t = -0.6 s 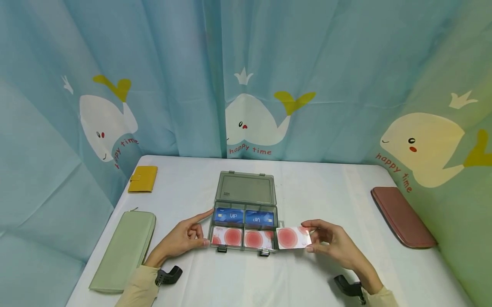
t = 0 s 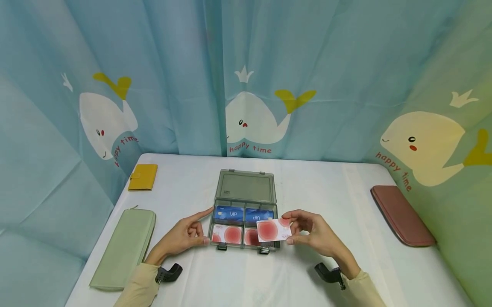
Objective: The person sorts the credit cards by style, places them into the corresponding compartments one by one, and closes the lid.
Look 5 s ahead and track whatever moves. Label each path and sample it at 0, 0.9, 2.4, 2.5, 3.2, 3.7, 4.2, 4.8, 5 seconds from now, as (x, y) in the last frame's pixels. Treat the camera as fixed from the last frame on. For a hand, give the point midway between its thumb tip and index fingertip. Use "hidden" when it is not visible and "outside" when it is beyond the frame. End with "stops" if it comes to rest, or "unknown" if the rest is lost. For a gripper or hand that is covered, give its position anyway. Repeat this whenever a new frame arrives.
red and white credit card: (274, 230) (261, 233) stops
right hand: (294, 231) (278, 235) (290, 208) (294, 200) (286, 193) (287, 191) (288, 194) (292, 201) (288, 211)

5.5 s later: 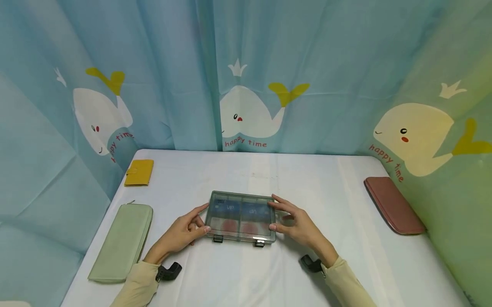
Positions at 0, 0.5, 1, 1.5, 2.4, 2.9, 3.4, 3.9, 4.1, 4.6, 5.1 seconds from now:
left hand: (219, 217) (223, 221) (222, 218) (223, 220) (223, 219) (224, 221) stops
right hand: (278, 216) (278, 229) (277, 226) (280, 226) (277, 227) (279, 224) (276, 226) (275, 225) (277, 225) (272, 224) (273, 224)

